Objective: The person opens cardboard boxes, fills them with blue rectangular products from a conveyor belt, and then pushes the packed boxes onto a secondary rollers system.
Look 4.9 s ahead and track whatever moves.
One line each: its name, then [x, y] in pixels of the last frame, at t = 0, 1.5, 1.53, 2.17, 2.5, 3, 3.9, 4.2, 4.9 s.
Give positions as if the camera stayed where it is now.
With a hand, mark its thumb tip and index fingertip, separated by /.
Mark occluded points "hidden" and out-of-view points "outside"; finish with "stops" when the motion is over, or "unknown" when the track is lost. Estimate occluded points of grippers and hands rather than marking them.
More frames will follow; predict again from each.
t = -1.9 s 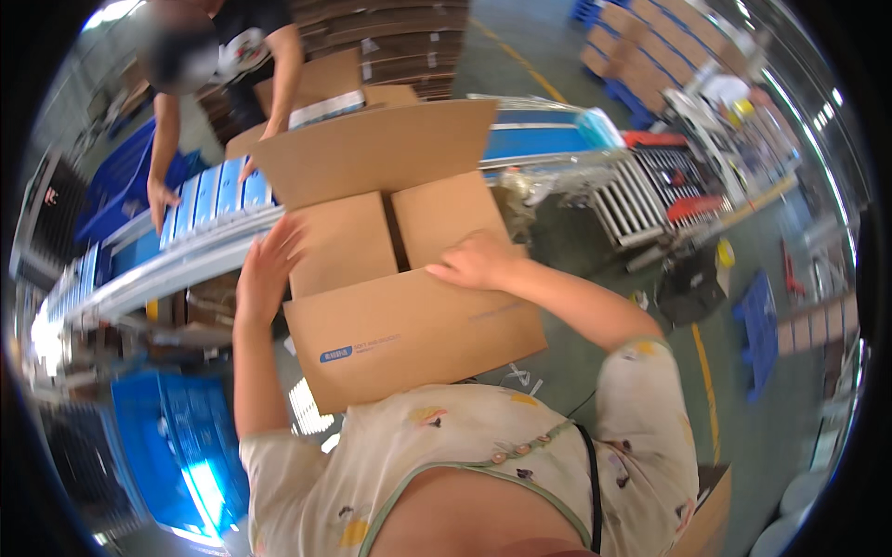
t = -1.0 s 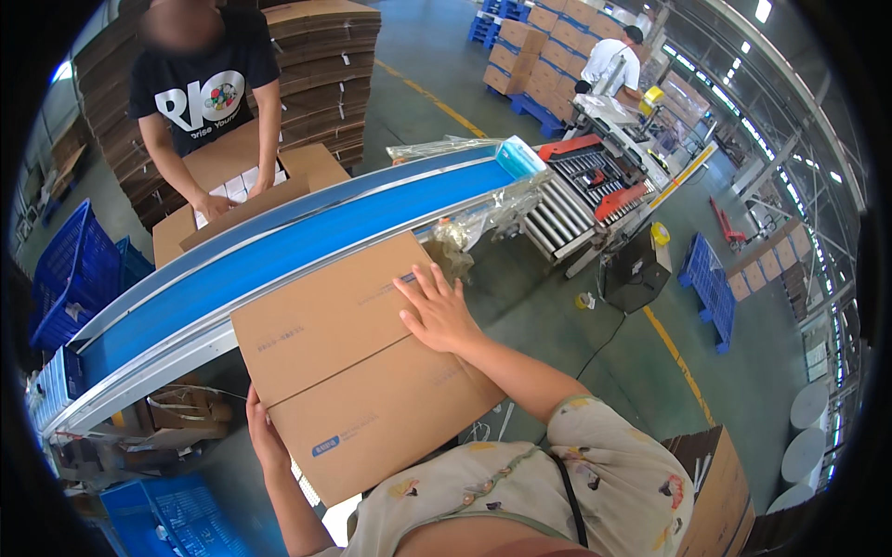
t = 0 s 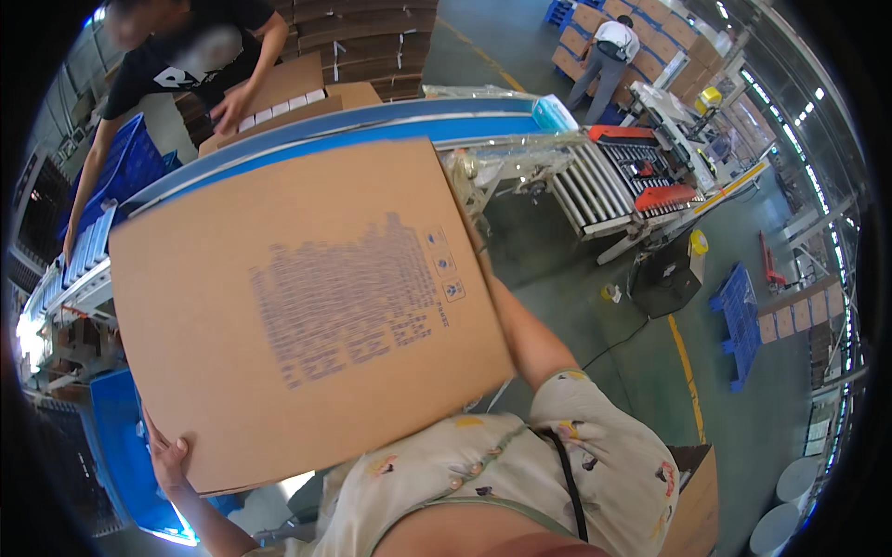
brown cardboard box: [307, 313] [334, 296] [337, 295] [340, 301] [345, 304] [323, 302] [338, 301] [337, 300] [315, 303]
left hand: [192, 438]/[163, 388] [260, 339]/[241, 335] [269, 337]/[248, 335] [272, 346]/[247, 334] [283, 330]/[257, 321] [280, 314]/[261, 302] outside outside outside
right hand: [450, 233]/[424, 240] [430, 250]/[443, 243] [435, 249]/[448, 242] [447, 299]/[456, 300] [563, 125]/[569, 113] [423, 365]/[415, 355] [423, 369]/[417, 363] [414, 361]/[411, 356] [410, 353]/[406, 348]

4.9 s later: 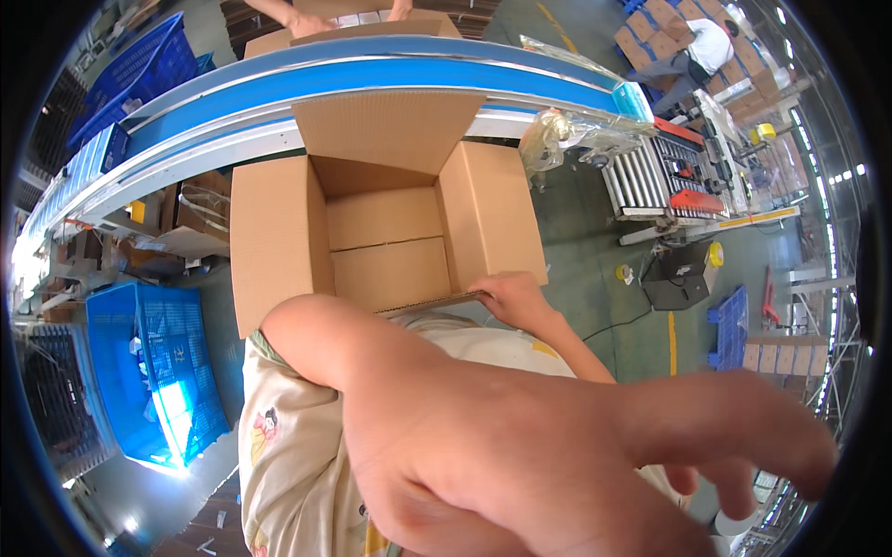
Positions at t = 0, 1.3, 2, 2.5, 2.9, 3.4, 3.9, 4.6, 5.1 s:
row of five blue tissue packs: [86, 164] [86, 164] [86, 164] [86, 164] [86, 164] [86, 164] [86, 164] [213, 83] [311, 47]
left hand: [615, 510]/[665, 497] [325, 243]/[301, 206] [352, 343]/[356, 315] [351, 335]/[350, 333] [372, 320]/[371, 313] [378, 309]/[374, 298] [348, 242]/[351, 237] [188, 104]/[170, 108] [294, 77]/[261, 77]
right hand: [482, 297]/[479, 291] [459, 380]/[449, 355] [434, 337]/[428, 309] [438, 334]/[439, 324] [427, 204]/[395, 177] [675, 233]/[711, 220] [417, 133]/[398, 121] [395, 110]/[392, 106] [399, 59]/[411, 60]

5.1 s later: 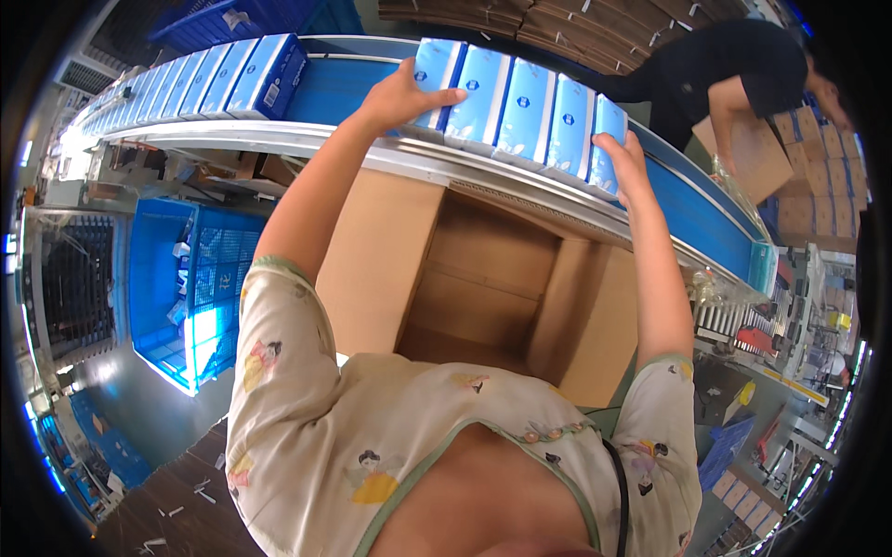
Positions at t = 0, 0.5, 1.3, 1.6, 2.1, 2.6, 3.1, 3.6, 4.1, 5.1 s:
row of five blue tissue packs: [524, 111] [545, 342] [476, 346] stops
row of five blue tissue packs: [227, 78] [227, 78] [227, 78] [255, 81] [352, 79] [520, 111] [564, 315] [481, 315] [488, 310] [488, 310]
row of five blue tissue packs: hidden hidden hidden hidden [177, 89] [177, 89] hidden hidden hidden [302, 72]
left hand: [464, 101]/[412, 67] [481, 340]/[430, 278] [466, 240]/[473, 228] [311, 89]/[283, 81] [291, 58]/[267, 64] [460, 91]/[413, 63] [488, 306]/[428, 224] [458, 290]/[442, 286] [475, 235]/[477, 221] [270, 65]/[247, 69]
right hand: [597, 135]/[604, 132] [605, 358]/[618, 333] [503, 326]/[502, 311] [534, 308]/[526, 303] [574, 280]/[569, 261] [588, 135]/[608, 136] [624, 334]/[664, 305] [510, 297]/[523, 301] [555, 267]/[552, 259] [570, 258]/[562, 239]

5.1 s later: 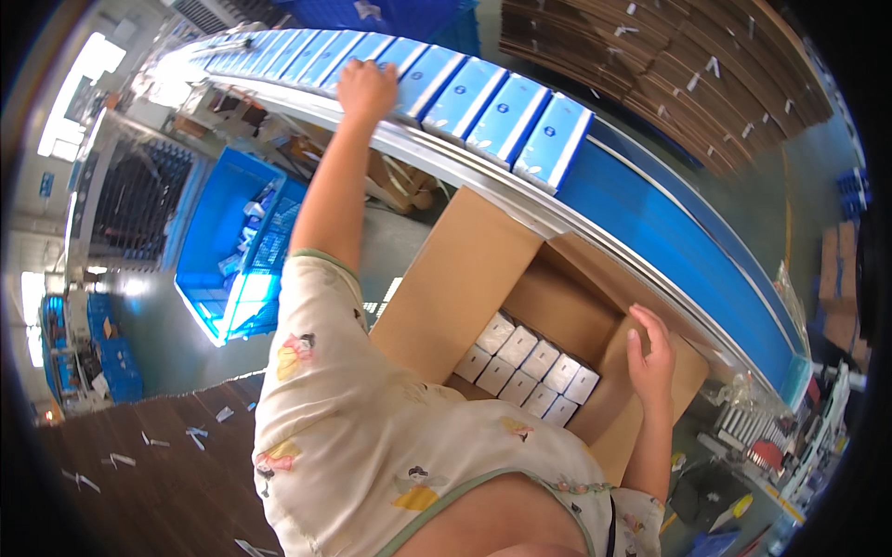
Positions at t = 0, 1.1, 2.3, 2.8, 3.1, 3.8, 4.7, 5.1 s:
row of five blue tissue packs: [429, 84] [628, 381] [562, 330] [554, 325] [555, 326] stops
row of five blue tissue packs: [286, 53] [286, 53] [286, 53] [286, 53] [286, 53] [562, 153] [581, 326] [578, 303]
left hand: [401, 67]/[376, 63] [581, 359]/[552, 257] [528, 249]/[531, 233] [470, 295]/[472, 276] [439, 207]/[437, 183] [496, 98]/[458, 76] [551, 303]/[532, 258] [558, 293]/[556, 272]
right hand: [633, 332]/[632, 312] [668, 411]/[701, 387] [628, 345]/[628, 334] [601, 344]/[606, 319] [591, 362]/[603, 332] [670, 242]/[683, 234] [609, 345]/[639, 343] [588, 313]/[591, 297]

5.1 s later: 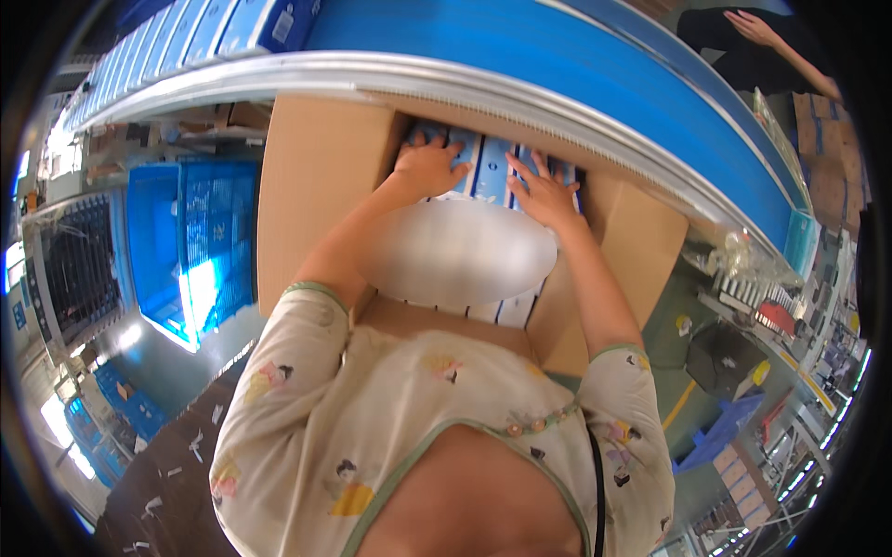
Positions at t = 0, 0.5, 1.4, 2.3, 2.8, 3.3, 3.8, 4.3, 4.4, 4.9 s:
row of five blue tissue packs: [188, 31] [188, 31] outside [456, 304] [466, 292] [447, 318] stops
row of five blue tissue packs: hidden hidden [130, 56] [130, 56] [130, 56] [200, 25] outside [467, 297] [470, 292] [474, 276]
left hand: [466, 164]/[459, 141] [469, 190]/[466, 163] outside [417, 256]/[400, 257] [380, 180]/[381, 147] [185, 22]/[172, 28] outside [390, 274]/[333, 185] [421, 256]/[380, 217] [459, 221]/[436, 224]
right hand: [514, 178]/[514, 159] [522, 216]/[527, 186] [555, 62]/[600, 23] [503, 287]/[522, 280] [489, 278]/[490, 269] [487, 273]/[487, 249] outside [573, 309]/[610, 274] [541, 288]/[561, 276] [488, 230]/[487, 224]

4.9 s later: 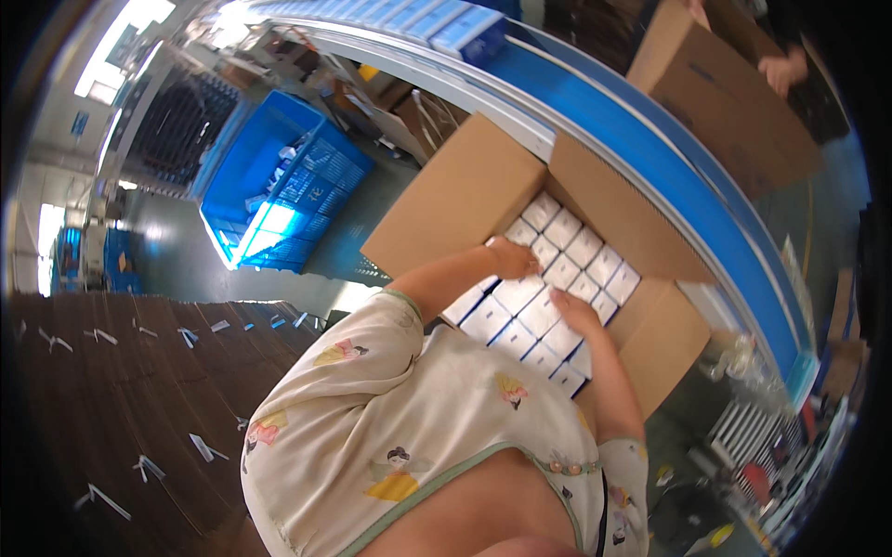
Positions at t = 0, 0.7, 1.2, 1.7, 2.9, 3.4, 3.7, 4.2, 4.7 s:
row of five blue tissue packs: [404, 17] [420, 23] [551, 79] [614, 188] [558, 260] [558, 260] [558, 260] [558, 260] hidden
row of five blue tissue packs: hidden hidden [358, 3] hidden [391, 15] [425, 28] [555, 68] [599, 97] [601, 251]
left hand: [543, 272]/[521, 271] [419, 21]/[409, 16] [506, 54]/[480, 29] [523, 152]/[483, 52] [425, 34]/[409, 22] [412, 12]/[397, 9] [510, 51]/[491, 39] [555, 63]/[528, 18] [555, 238]/[557, 181]
right hand: [559, 292]/[556, 292] [579, 323]/[580, 319] [623, 120]/[652, 121] [694, 253]/[750, 254] [611, 275]/[608, 273] [596, 272]/[604, 277] [628, 128]/[662, 125] [696, 155]/[723, 157] [625, 306]/[667, 298]

